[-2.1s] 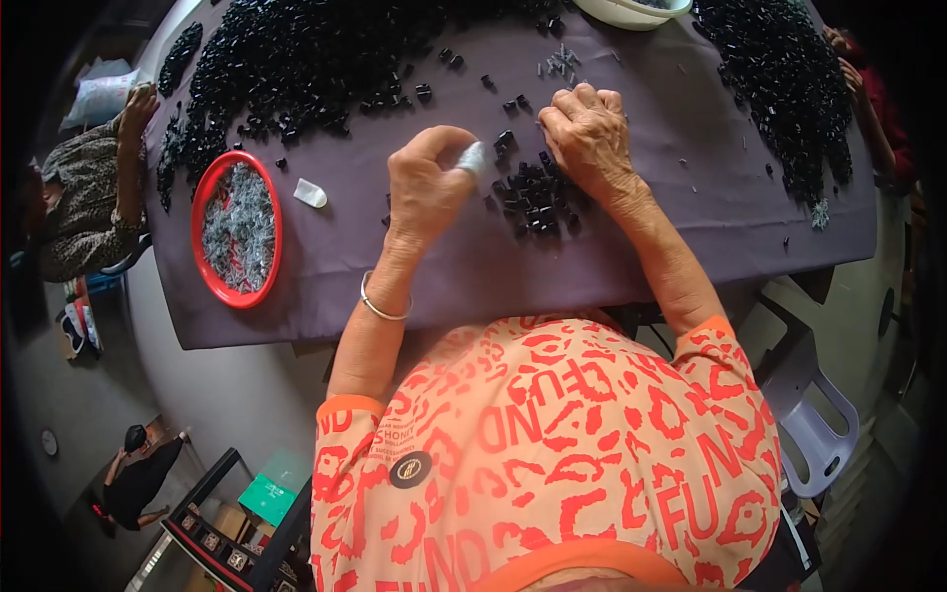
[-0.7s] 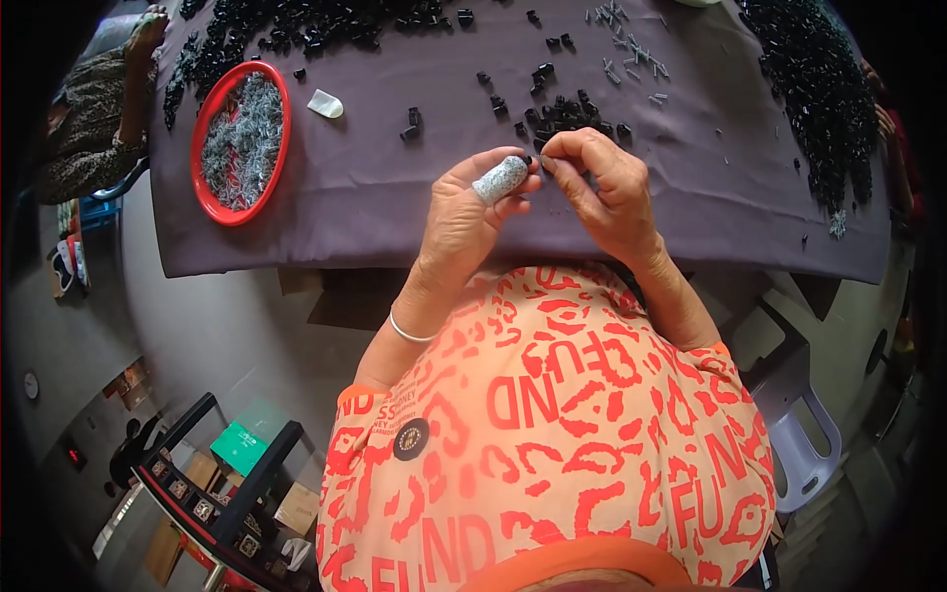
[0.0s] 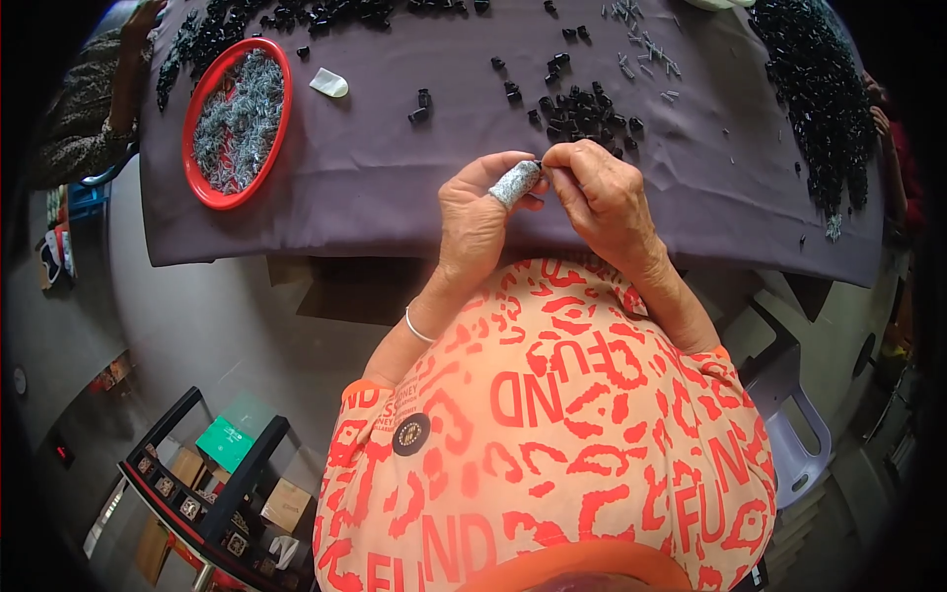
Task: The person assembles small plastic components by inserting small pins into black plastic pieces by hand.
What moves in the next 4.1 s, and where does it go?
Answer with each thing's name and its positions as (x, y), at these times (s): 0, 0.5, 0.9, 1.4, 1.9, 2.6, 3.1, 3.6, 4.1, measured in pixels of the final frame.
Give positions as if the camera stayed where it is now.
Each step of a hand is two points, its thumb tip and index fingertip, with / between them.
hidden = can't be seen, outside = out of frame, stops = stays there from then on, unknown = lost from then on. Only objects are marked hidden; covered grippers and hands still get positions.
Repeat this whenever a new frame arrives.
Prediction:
black plastic piece: (536, 163) (537, 166) (516, 163) (514, 168) (516, 180) (519, 173) (518, 162) (517, 166) (527, 161)
small gray pin: (540, 163) (542, 168) (525, 163) (522, 167) (525, 181) (527, 174) (524, 161) (525, 165) (536, 158)
black plastic piece: hidden hidden hidden (541, 122) (556, 97) (577, 63) (591, 106) (586, 127) (565, 156)
left hand: (524, 171)/(530, 156) (512, 177)/(529, 158) (480, 163)/(504, 155) (479, 168)/(503, 159) (479, 181)/(506, 173) (474, 175)/(509, 169) (474, 171)/(505, 156) (471, 173)/(507, 159) (499, 168)/(511, 154)
right hand: (555, 168)/(552, 158) (551, 172)/(552, 165) (560, 140)/(553, 117) (546, 129)/(541, 111) (607, 53)/(606, 44) (587, 71)/(583, 55) (604, 109)/(591, 95) (599, 130)/(581, 104) (573, 167)/(570, 147)

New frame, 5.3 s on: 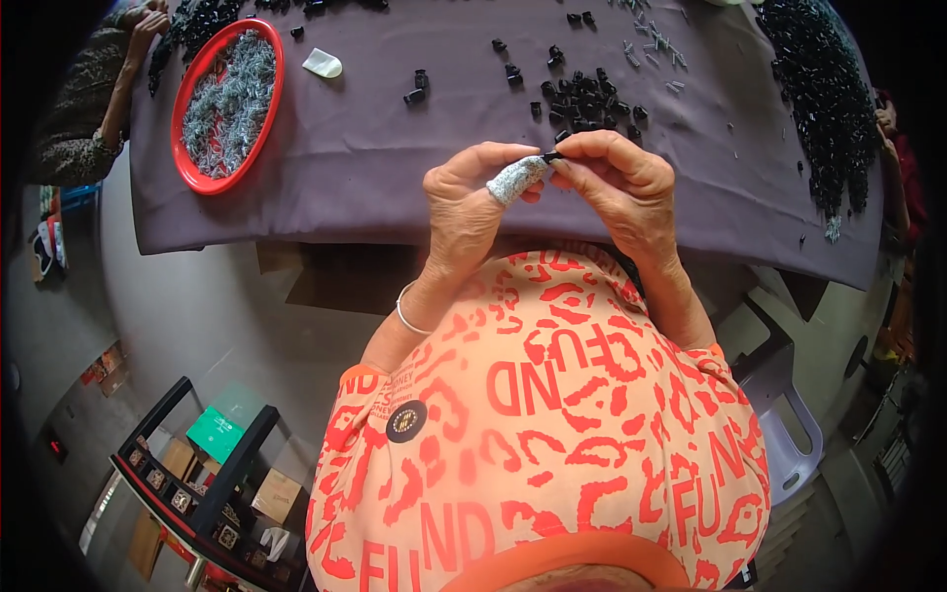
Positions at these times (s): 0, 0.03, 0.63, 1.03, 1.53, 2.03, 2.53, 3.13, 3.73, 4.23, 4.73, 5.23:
black plastic piece: (543, 158) (542, 158) (532, 155) (529, 161) hidden hidden hidden (400, 87) stops
black plastic piece: (555, 61) (555, 61) (555, 61) (555, 61) (555, 61) (555, 61) (555, 61) (555, 61) (555, 61) (554, 52) (553, 44) (555, 116)
small gray pin: hidden hidden hidden hidden hidden hidden hidden hidden hidden (646, 68) (596, 74) (560, 117)
left hand: (531, 167)/(532, 149) (531, 168)/(532, 149) (527, 171)/(529, 150) (517, 169)/(516, 156) (526, 161)/(532, 156) (518, 174)/(526, 167) (517, 176)/(511, 169) (420, 101)/(412, 76) (507, 96)/(509, 80) (541, 66)/(545, 51) (543, 50)/(541, 46) (539, 120)/(546, 112)
right hand: (561, 167)/(558, 149) (561, 167)/(557, 149) (555, 164)/(553, 147) (547, 164)/(539, 152) (532, 174)/(522, 137) (504, 186)/(493, 135) (482, 202)/(474, 143) (627, 67)/(631, 64) (627, 76)/(633, 72) (652, 73)/(653, 67) (604, 82)/(600, 70) (571, 121)/(571, 114)

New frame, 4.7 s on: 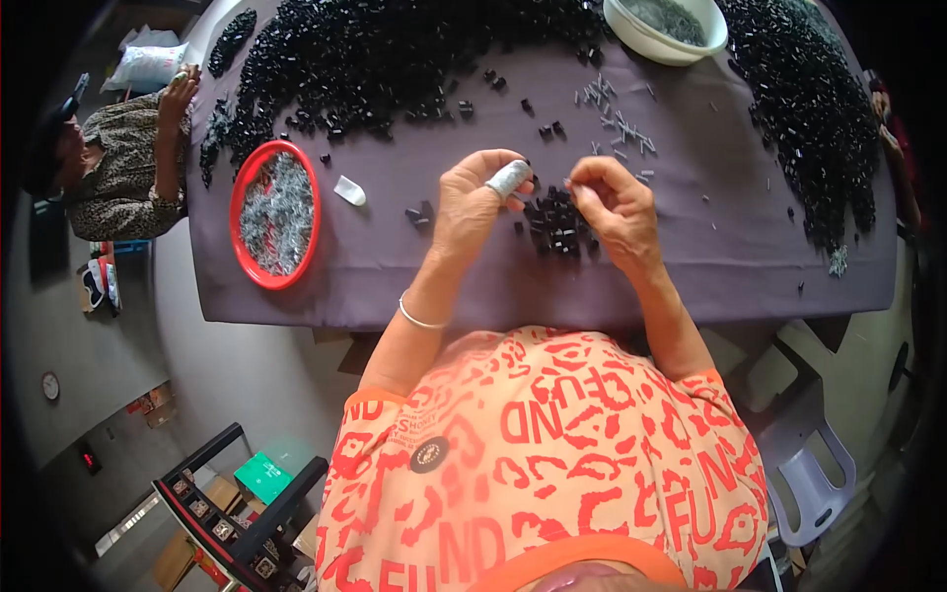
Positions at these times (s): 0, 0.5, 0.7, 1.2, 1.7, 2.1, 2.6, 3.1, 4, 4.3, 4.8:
black plastic piece: (527, 163) (525, 239) (525, 259) (526, 302) (498, 262) (495, 259) (502, 254) (524, 263) (523, 283) (528, 287) hidden
small gray pin: (568, 182) (535, 233) (531, 258) (532, 302) (508, 258) (508, 254) (513, 249) (536, 259) hidden hidden hidden
black plastic piece: hidden hidden hidden hidden (542, 205) (536, 210) (547, 223) (553, 255) (537, 277) (538, 280) hidden
left hand: (521, 167)/(521, 160) (515, 241)/(524, 230) (517, 263)/(522, 249) (522, 305)/(526, 295) (490, 265)/(499, 257) (488, 263)/(498, 253) (493, 257)/(502, 248) (519, 264)/(525, 252) (521, 283)/(525, 270) (523, 292)/(531, 278) (511, 245)/(510, 234)
right hand: (576, 188)/(571, 178) (545, 236)/(544, 229) (545, 257)/(540, 249) (542, 301)/(543, 301) (542, 209)/(542, 192) (543, 220)/(539, 204) (557, 226)/(548, 210) (564, 268)/(560, 247) (553, 283)/(542, 271) (549, 291)/(536, 279) (531, 243)/(519, 236)

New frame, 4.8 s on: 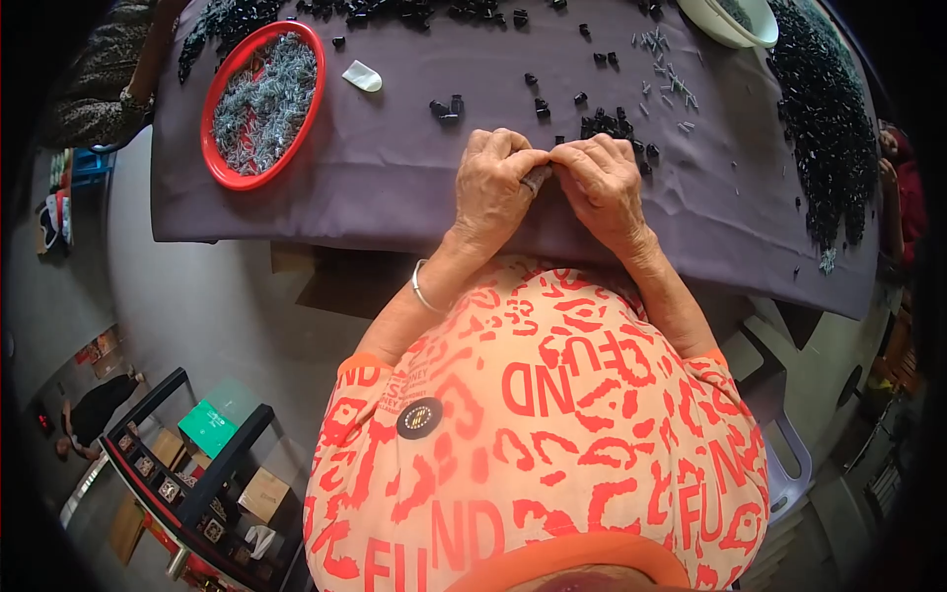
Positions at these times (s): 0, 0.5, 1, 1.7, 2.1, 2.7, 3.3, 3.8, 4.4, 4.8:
black plastic piece: (580, 99) (580, 99) (580, 99) (580, 99) hidden hidden (566, 163) (561, 141) (567, 160) (575, 161)
left hand: (538, 166)/(540, 153) (560, 162)/(555, 167) (536, 181)/(530, 174) (455, 138)/(450, 112) (564, 101)/(574, 87) (563, 128)/(561, 124) (553, 160)/(555, 156) (550, 143)/(553, 140) (554, 161)/(557, 151) (562, 164)/(566, 155)
right hand: (562, 166)/(556, 154) (565, 176)/(562, 148) (496, 211)/(492, 147) (638, 112)/(645, 104) (639, 118)/(643, 114) (616, 148)/(615, 138) (582, 170)/(580, 161) (585, 146)/(584, 140) (582, 173)/(583, 160) (590, 171)/(589, 162)

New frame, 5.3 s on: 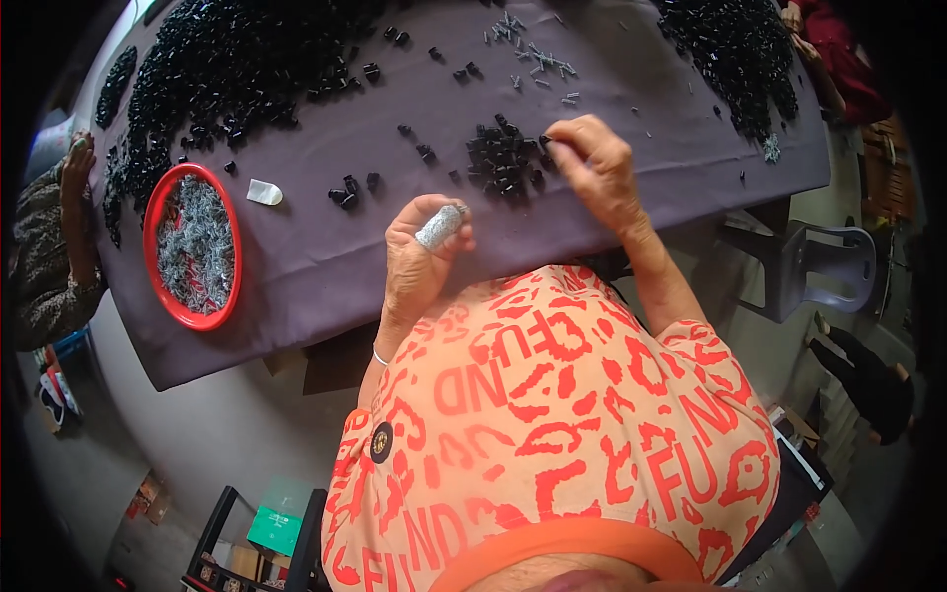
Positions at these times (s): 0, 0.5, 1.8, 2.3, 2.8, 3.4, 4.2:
black plastic piece: (459, 206) (461, 207) (485, 214) (480, 220) (482, 220) (474, 218) hidden
small gray pin: (465, 206) (467, 207) (492, 211) (491, 215) hidden hidden hidden
black plastic piece: (545, 141) (554, 137) (512, 199) (507, 209) (492, 214) (488, 209) hidden
left hand: (439, 214)/(447, 205) (444, 213)/(449, 206) (470, 217)/(470, 205) (471, 227)/(465, 210) (473, 229)/(468, 213) (469, 228)/(461, 215) (449, 209)/(445, 199)
right hand: (556, 146)/(551, 130) (556, 147)/(555, 131) (528, 204)/(515, 180) (518, 226)/(510, 203) (508, 223)/(499, 208) (501, 216)/(494, 203) (468, 197)/(456, 190)

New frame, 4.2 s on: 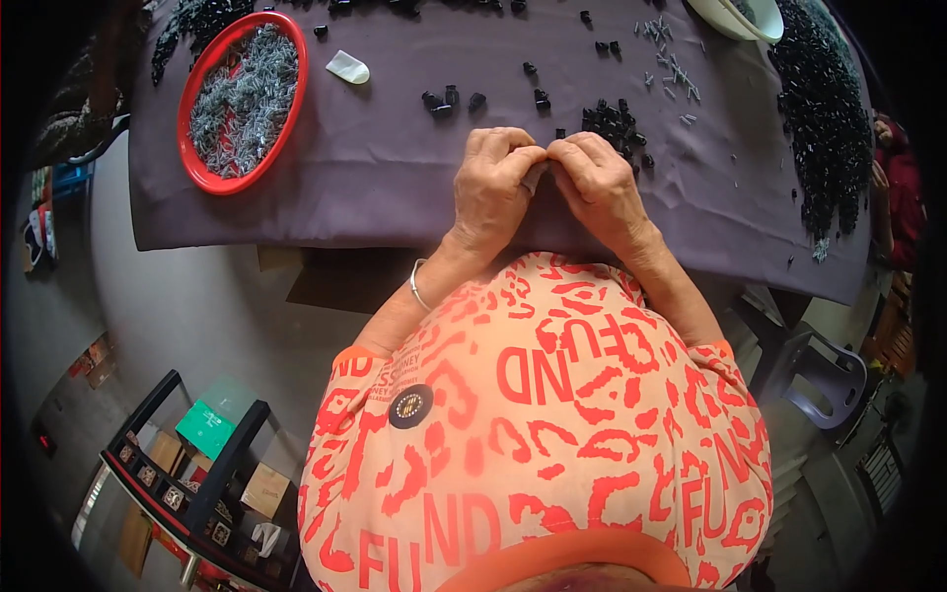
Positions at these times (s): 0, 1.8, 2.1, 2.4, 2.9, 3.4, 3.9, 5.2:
black plastic piece: (542, 101) (542, 101) (542, 101) (542, 101) (542, 101) (542, 101) hidden (585, 160)
small gray pin: hidden (678, 123) (678, 123) (671, 120) hidden hidden hidden (594, 165)
left hand: (537, 165)/(539, 153) (494, 192)/(497, 158) (512, 164)/(514, 157) (446, 102)/(445, 94) (519, 100)/(517, 87) (512, 107)/(514, 94) (547, 115)/(544, 101) (568, 163)/(577, 147)
right hand: (561, 162)/(555, 149) (463, 196)/(452, 140) (579, 145)/(585, 139) (673, 127)/(678, 124) (679, 131)/(681, 126) (679, 135)/(683, 127) (679, 134)/(684, 126) (610, 167)/(613, 157)

